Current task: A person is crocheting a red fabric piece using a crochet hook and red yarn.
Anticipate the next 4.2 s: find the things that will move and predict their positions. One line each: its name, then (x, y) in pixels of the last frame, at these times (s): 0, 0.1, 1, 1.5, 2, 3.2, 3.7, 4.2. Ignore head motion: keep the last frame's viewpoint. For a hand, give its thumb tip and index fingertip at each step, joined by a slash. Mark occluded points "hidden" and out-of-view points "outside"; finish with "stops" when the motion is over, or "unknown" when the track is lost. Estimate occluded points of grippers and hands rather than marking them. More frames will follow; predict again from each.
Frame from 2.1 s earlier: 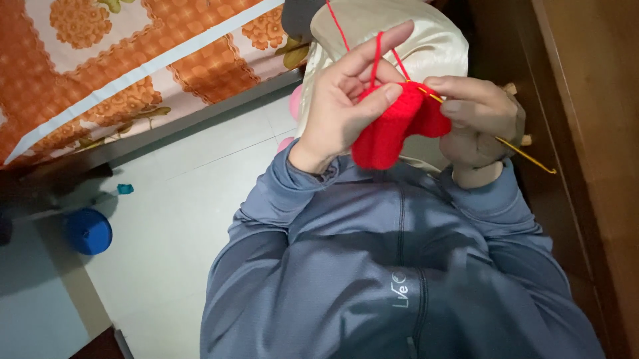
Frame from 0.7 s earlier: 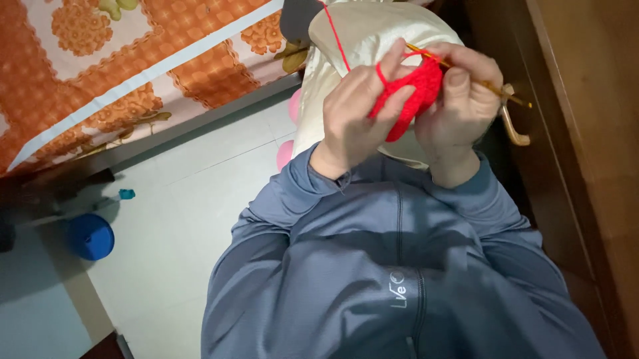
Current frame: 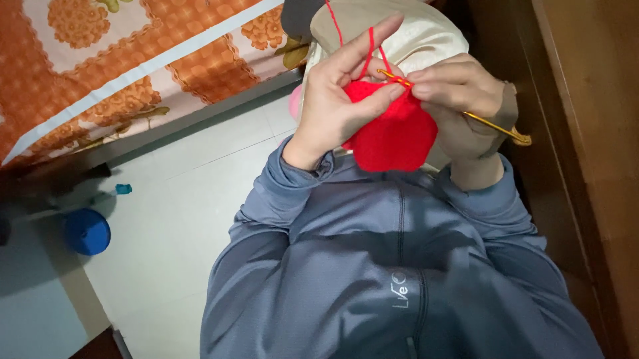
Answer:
red crocheted fabric piece: (393, 130) (391, 131) (389, 135) (399, 113) (405, 112) (412, 116) (407, 109) (398, 126)
gold crochet hook: (452, 107) (454, 107) (495, 82) (459, 90) (479, 71) (520, 66) (490, 117) (509, 117)
red yarn strand: (371, 42) (374, 42) (384, 54) (384, 51) (380, 43) (376, 49) (377, 55) (378, 47)
left hand: (401, 87)/(394, 20) (403, 89)/(396, 22) (379, 102)/(414, 50) (409, 83)/(408, 30) (360, 79)/(395, 24) (393, 80)/(392, 23) (397, 78)/(392, 28) (399, 85)/(408, 28)
right hand: (423, 96)/(417, 93) (425, 96)/(419, 93) (467, 81)/(454, 87) (438, 90)/(419, 76) (457, 69)/(440, 65) (485, 70)/(469, 68) (458, 98)/(432, 88) (486, 105)/(472, 103)

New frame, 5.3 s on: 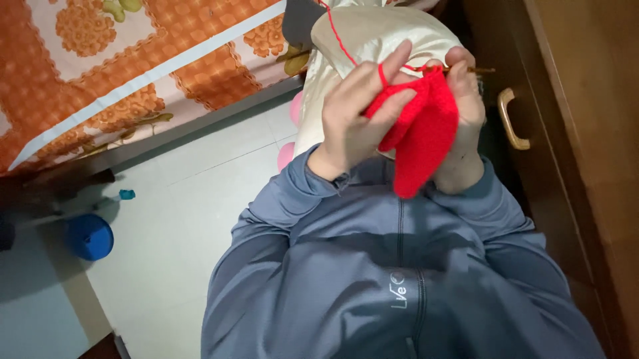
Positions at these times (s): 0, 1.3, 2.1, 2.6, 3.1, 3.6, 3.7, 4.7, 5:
red crocheted fabric piece: (421, 125) (392, 147) (394, 131) (407, 90) (406, 93) (405, 115) (404, 122) stops
gold crochet hook: (457, 70) (507, 85) (464, 65) (451, 40) (449, 48) (474, 74) (471, 78) (494, 59) (503, 59)
red yarn strand: (382, 75) (377, 65) (373, 60) (360, 47) (362, 53) (389, 70) (391, 71) (366, 52) (364, 55)
left hand: (410, 87)/(402, 50) (392, 103)/(405, 67) (383, 76)/(394, 47) (372, 61)/(378, 34) (372, 66)/(381, 40) (398, 76)/(407, 51) (393, 78)/(409, 52) (388, 83)/(381, 28) (386, 81)/(379, 32)
right hand: (460, 69)/(450, 62) (469, 87)/(457, 89) (417, 104)/(393, 71) (438, 57)/(465, 35) (451, 64)/(456, 32) (420, 77)/(411, 71) (418, 78)/(410, 72) (458, 66)/(450, 64) (463, 62)/(453, 60)

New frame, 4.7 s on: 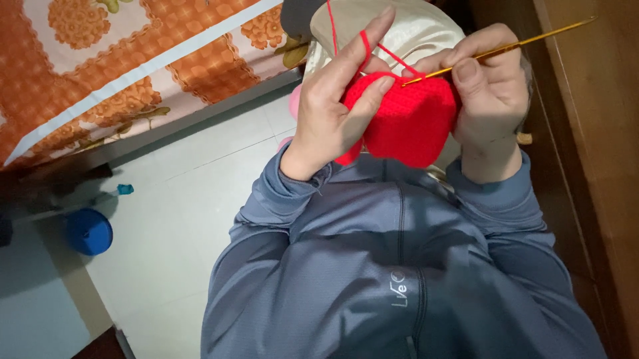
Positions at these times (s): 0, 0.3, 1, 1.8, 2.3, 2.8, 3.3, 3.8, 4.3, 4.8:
gold crochet hook: (499, 51) (509, 51) (490, 101) (515, 93) (515, 97) (509, 104) (516, 75) (511, 68) (526, 65) (518, 83)
red yarn strand: (366, 44) (365, 47) (371, 58) (368, 56) (364, 51) (363, 47) (366, 50) (372, 49) (372, 52) (372, 56)
left hand: (389, 76)/(382, 19) (387, 74)/(380, 22) (383, 68)/(387, 32) (386, 71)/(385, 35) (394, 81)/(382, 28) (392, 81)/(383, 24) (400, 86)/(387, 26) (399, 90)/(397, 22) (395, 78)/(392, 26) (396, 77)/(391, 32)
right hand: (462, 59)/(453, 56) (467, 55)/(457, 52) (447, 89)/(440, 77) (464, 86)/(430, 75) (464, 92)/(447, 83) (465, 97)/(445, 90) (473, 83)/(463, 74) (477, 75)/(467, 69) (475, 75)/(468, 67) (461, 84)/(443, 76)

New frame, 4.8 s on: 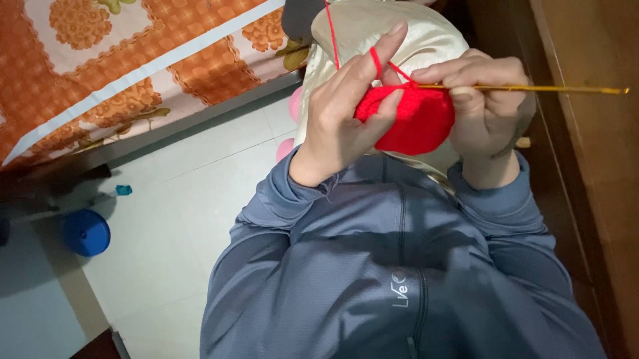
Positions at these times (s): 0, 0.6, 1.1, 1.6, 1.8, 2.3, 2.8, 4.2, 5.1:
red crocheted fabric piece: (411, 119) (397, 110) (392, 128) (404, 121) (404, 119) (402, 115) (413, 128) (387, 136) (402, 109)
gold crochet hook: (519, 88) (461, 128) (481, 129) (515, 94) (493, 101) (457, 111) (461, 72) (505, 100) (477, 80)
red yarn strand: (375, 60) (363, 57) (370, 45) (375, 61) (378, 61) (378, 64) (381, 62) (372, 42) (370, 39)
left hand: (398, 81)/(394, 37) (399, 80)/(383, 28) (402, 90)/(398, 25) (389, 77)/(400, 49) (392, 78)/(403, 45) (395, 69)/(398, 43) (411, 85)/(404, 40) (396, 105)/(398, 31) (400, 83)/(385, 8)
right hand: (462, 88)/(445, 80) (429, 99)/(418, 84) (455, 112)/(448, 102) (481, 93)/(465, 83) (457, 97)/(445, 82) (426, 92)/(439, 90) (455, 65)/(454, 76) (451, 95)/(461, 95) (448, 78)/(456, 68)

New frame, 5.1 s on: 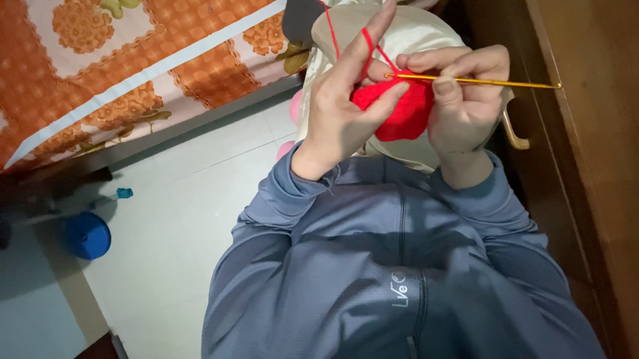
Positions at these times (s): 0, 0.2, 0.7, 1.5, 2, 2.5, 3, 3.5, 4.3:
red crocheted fabric piece: (399, 110) (393, 114) (399, 115) (398, 116) (400, 114) (396, 99) (394, 131) (397, 109) (413, 102)
gold crochet hook: (473, 81) (463, 81) (483, 63) (506, 65) (509, 78) (472, 108) (452, 126) (496, 106) (464, 81)
red yarn strand: (367, 41) (368, 43) (369, 45) (365, 46) (364, 46) (376, 57) (374, 45) (364, 52) (391, 88)
left hand: (397, 85)/(382, 10) (402, 89)/(380, 9) (386, 90)/(387, 20) (386, 84)/(380, 17) (385, 82)/(378, 17) (385, 72)/(387, 33) (394, 79)/(397, 17) (382, 69)/(386, 31) (401, 81)/(408, 61)
right hand: (444, 79)/(453, 69) (435, 84)/(438, 73) (453, 64)/(463, 58) (463, 68)/(476, 60) (461, 79)/(475, 70) (436, 96)/(426, 90) (416, 111)/(429, 92) (462, 98)/(452, 93) (447, 75)/(444, 59)

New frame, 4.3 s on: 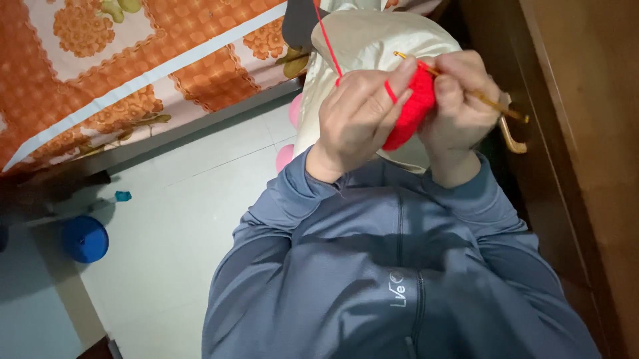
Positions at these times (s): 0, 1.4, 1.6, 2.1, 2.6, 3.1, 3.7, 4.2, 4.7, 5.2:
red crocheted fabric piece: (411, 106) (375, 144) (378, 131) (398, 115) (404, 117) (397, 124) (401, 118) (397, 116) (399, 116) (404, 113)
gold crochet hook: (461, 86) (493, 80) (481, 69) (457, 84) (473, 72) (474, 68) (498, 76) (484, 55) (500, 68) (496, 100)
red yarn strand: (389, 92) (380, 62) (383, 59) (381, 49) (375, 56) (370, 55) (373, 57) (372, 60) (371, 66) (380, 74)
left hand: (399, 85)/(406, 66) (388, 108)/(411, 52) (392, 101)/(408, 52) (406, 81)/(402, 25) (374, 86)/(391, 32) (388, 84)/(384, 31) (388, 78)/(387, 30) (381, 77)/(388, 36) (380, 79)/(385, 42) (386, 84)/(394, 47)
right hand: (444, 80)/(442, 64) (462, 85)/(451, 81) (461, 71)/(455, 71) (433, 82)/(417, 70) (453, 70)/(439, 65) (454, 69)/(436, 69) (460, 75)/(449, 74) (464, 60)/(448, 63) (461, 73)/(454, 71) (450, 93)/(414, 83)

